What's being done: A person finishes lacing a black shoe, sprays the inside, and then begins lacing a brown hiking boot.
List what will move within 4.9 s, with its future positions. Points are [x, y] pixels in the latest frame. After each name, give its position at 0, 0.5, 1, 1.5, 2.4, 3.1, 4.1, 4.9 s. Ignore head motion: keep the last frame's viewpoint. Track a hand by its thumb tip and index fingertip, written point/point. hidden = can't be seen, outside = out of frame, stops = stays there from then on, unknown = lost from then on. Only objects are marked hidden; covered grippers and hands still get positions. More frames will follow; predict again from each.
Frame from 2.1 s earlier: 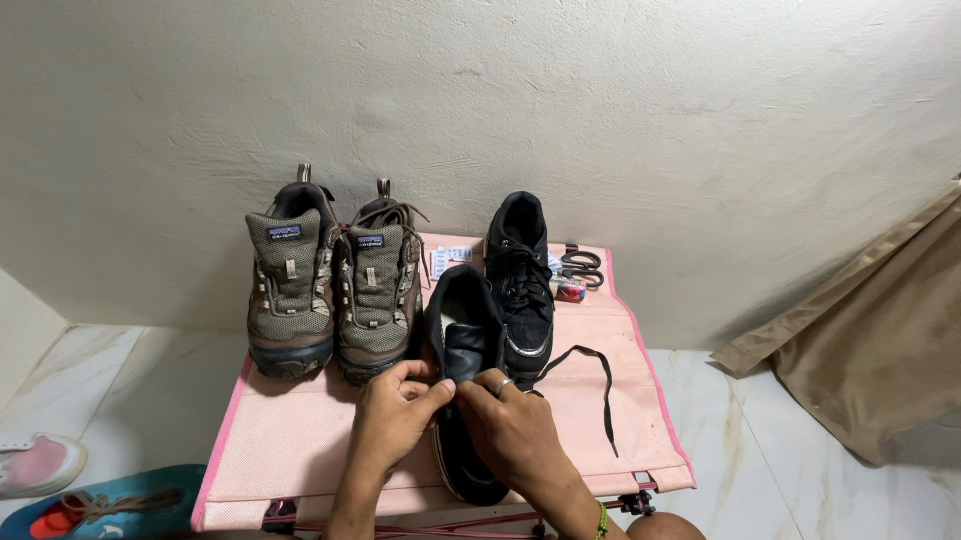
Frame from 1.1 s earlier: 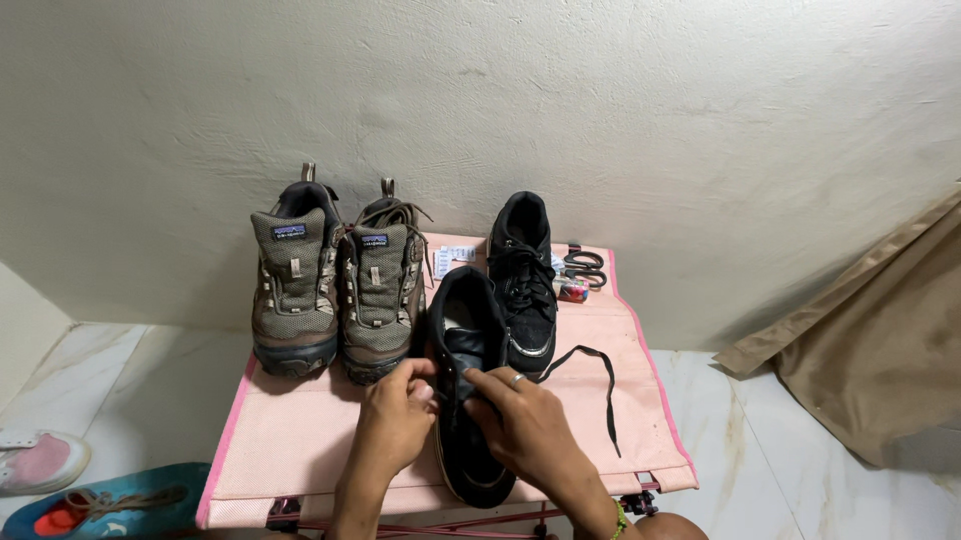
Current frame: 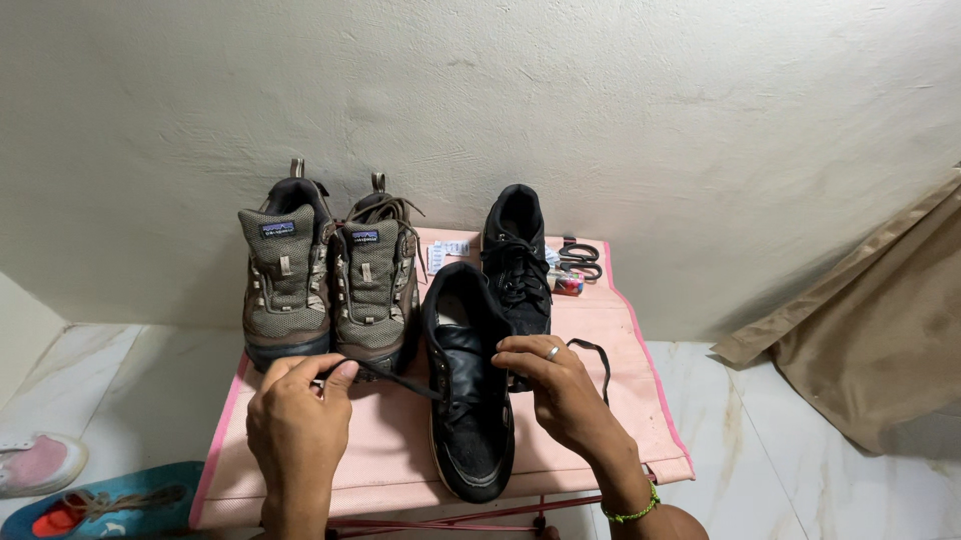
left hand: [349, 367]/[342, 359] [302, 400]/[286, 342] [445, 402]/[443, 397] [422, 391]/[423, 397] [426, 382]/[427, 389] [405, 356]/[382, 403] [417, 363]/[419, 386] [415, 357]/[419, 380]
right hand: [550, 379]/[495, 362] [526, 374]/[495, 368] [492, 402]/[491, 399] [553, 388]/[493, 359] [499, 406]/[504, 374] [544, 376]/[552, 387] [516, 367]/[507, 374] [509, 370]/[506, 377]

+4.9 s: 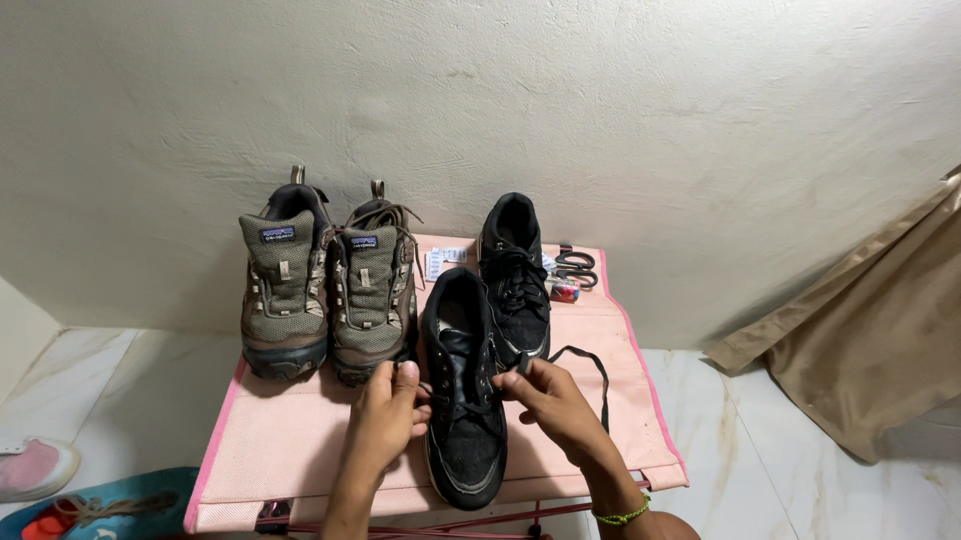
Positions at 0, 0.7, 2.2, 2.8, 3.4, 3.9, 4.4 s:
black shoelace: [468, 405] [469, 402] [474, 402] [503, 379] [488, 374] [489, 368] [527, 428]
left hand: [413, 362]/[416, 385] [379, 348]/[392, 360] [387, 354]/[363, 406] [510, 403]/[499, 369] [458, 381]/[462, 372] [410, 371]/[417, 355] [523, 444]/[531, 396]
right hand: [505, 375]/[502, 382] [532, 351]/[530, 366] [597, 334]/[593, 317] [514, 375]/[517, 360] [602, 337]/[594, 334] [741, 338]/[732, 329] [684, 354]/[680, 348]

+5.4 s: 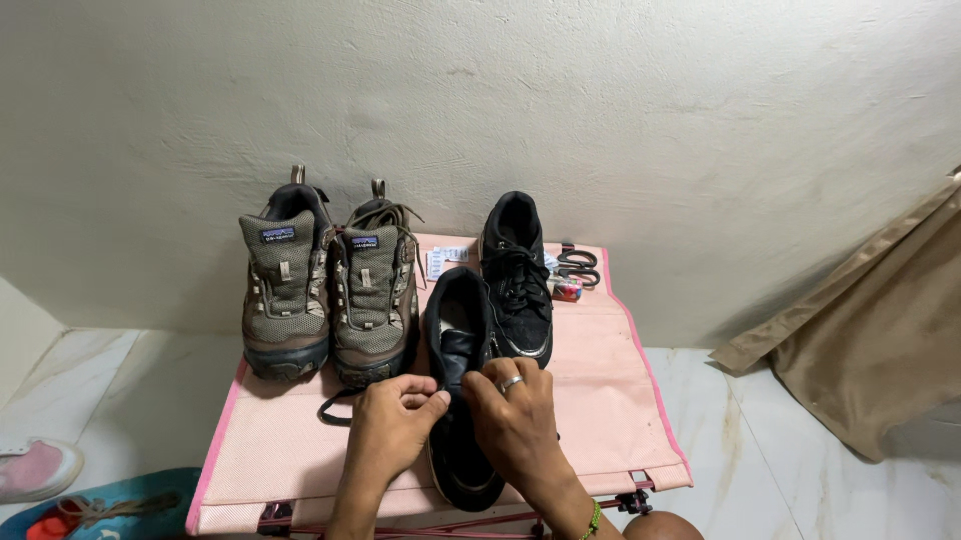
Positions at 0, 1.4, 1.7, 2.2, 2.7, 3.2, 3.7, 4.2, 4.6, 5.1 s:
left hand: [448, 396]/[440, 390] [434, 394]/[425, 370] [399, 376]/[398, 373] [244, 366]/[220, 367] [438, 400]/[438, 383] [363, 390]/[371, 376] [417, 387]/[422, 387] [430, 385]/[425, 391] [405, 377]/[405, 424] [426, 374]/[435, 408]
right hand: [470, 383]/[470, 385] [498, 409]/[494, 378] [511, 398]/[511, 398] [511, 391]/[510, 392] [499, 393]/[501, 388] [511, 387]/[503, 371] [496, 391]/[480, 371] [507, 378]/[477, 371] [514, 386]/[478, 370] [502, 383]/[477, 370]

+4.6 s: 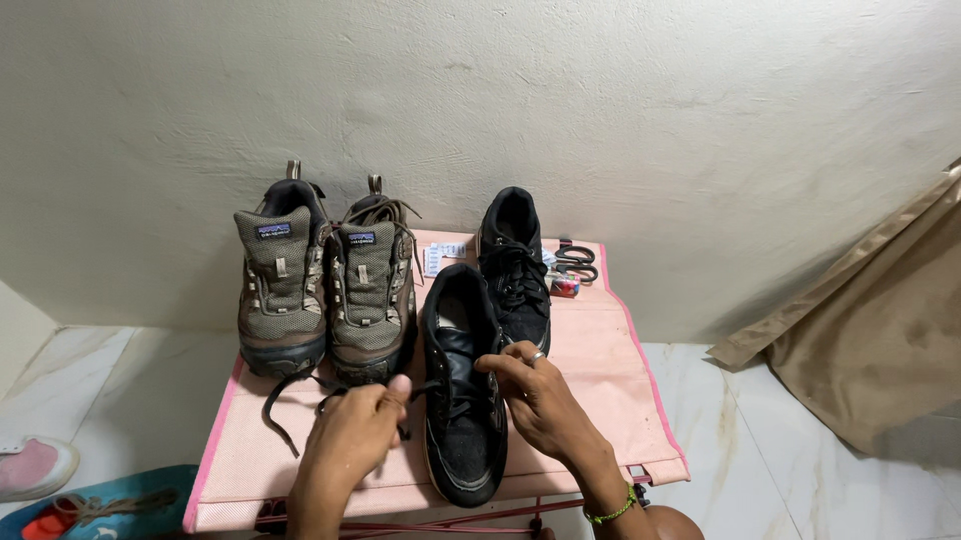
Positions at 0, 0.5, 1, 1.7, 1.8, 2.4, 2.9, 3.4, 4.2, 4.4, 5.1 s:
black shoelace: [453, 391] [456, 393] [457, 393] [451, 389] [448, 391] [465, 390] [473, 376] [478, 388] [478, 388] [476, 377] [472, 391]
left hand: [404, 373]/[404, 420] [424, 370]/[434, 404] [427, 402]/[416, 434] [406, 397]/[431, 394] [397, 400]/[418, 395] [421, 384]/[449, 366] [444, 380]/[444, 376] [462, 407]/[461, 382] [463, 402]/[457, 381] [443, 386]/[452, 366] [504, 405]/[499, 363]
right hand: [513, 381]/[477, 365] [501, 379]/[476, 366] [510, 378]/[476, 365] [434, 460]/[415, 433] [422, 462]/[406, 444] [506, 382]/[499, 375] [645, 321]/[637, 315] [672, 339]/[698, 334] [694, 319]/[681, 301] [692, 320]/[675, 299] [489, 395]/[479, 383]

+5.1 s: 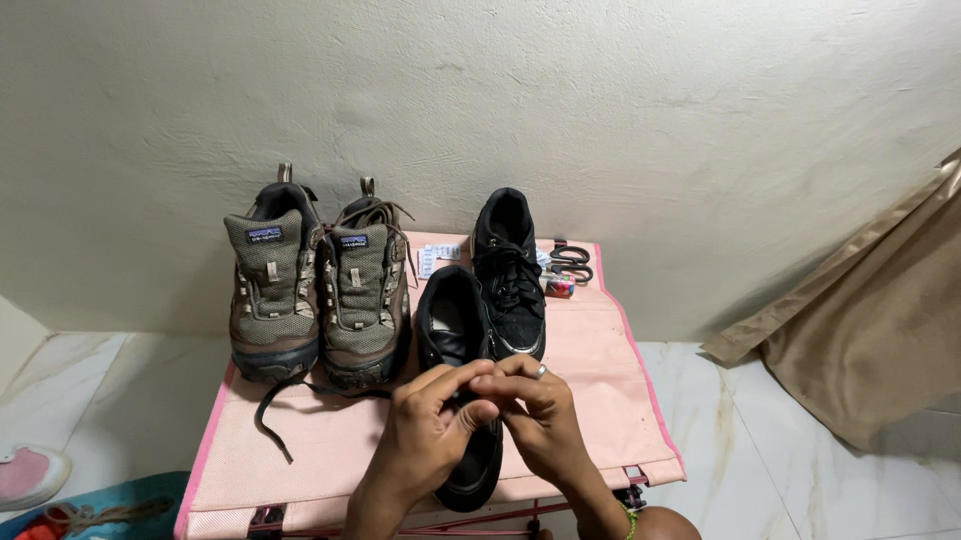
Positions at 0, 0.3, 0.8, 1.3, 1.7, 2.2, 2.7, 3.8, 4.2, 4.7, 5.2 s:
left hand: [498, 406]/[493, 364] [456, 374]/[453, 353] [471, 386]/[469, 383] [474, 390]/[477, 373] [447, 391]/[452, 346] [438, 367]/[437, 352] [426, 399]/[432, 378] [415, 391]/[413, 394] [450, 392]/[446, 384] [469, 398]/[465, 389] [466, 396]/[468, 397]
right hand: [483, 396]/[473, 385] [491, 375]/[473, 343] [507, 381]/[481, 368] [488, 385]/[506, 356] [545, 356]/[542, 345] [494, 390]/[491, 375] [547, 345]/[557, 334] [530, 367]/[530, 371] [532, 361]/[528, 347] [495, 372]/[495, 379] [489, 374]/[507, 367]

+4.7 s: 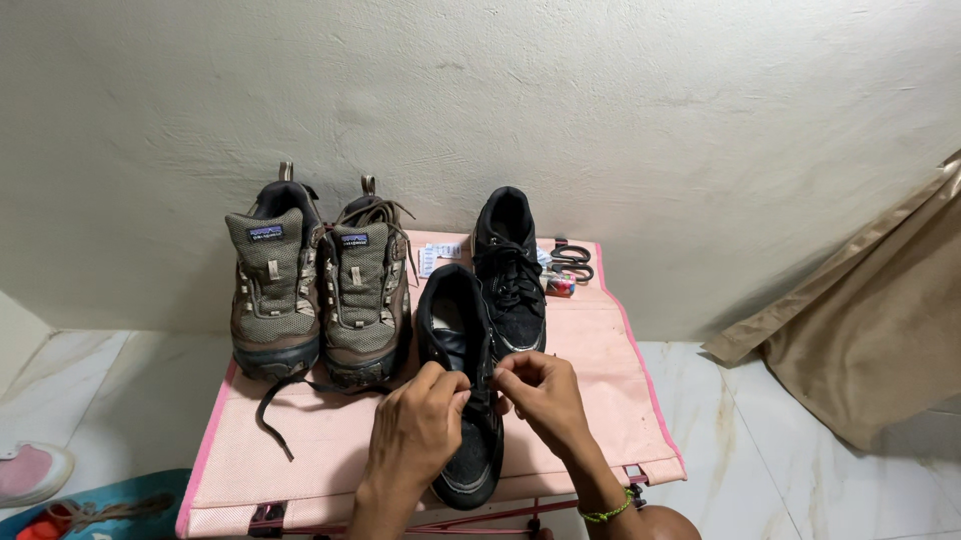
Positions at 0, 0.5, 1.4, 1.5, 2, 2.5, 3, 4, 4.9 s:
black shoelace: [479, 393] [482, 394] [479, 392] [478, 392] [461, 393] stops
left hand: [469, 399]/[464, 389] [466, 397]/[468, 397] [455, 397]/[470, 362] [458, 396]/[466, 358] [430, 368]/[431, 424] [406, 349]/[405, 348] [398, 357]/[380, 350] [442, 362]/[443, 328] [368, 341]/[369, 328]
right hand: [495, 372]/[495, 380] [489, 374]/[507, 368] [492, 376]/[515, 358] [494, 375]/[516, 357] [497, 366]/[528, 355] [537, 343]/[563, 354] [505, 357]/[528, 357] [532, 350]/[551, 340] [561, 337]/[575, 335]

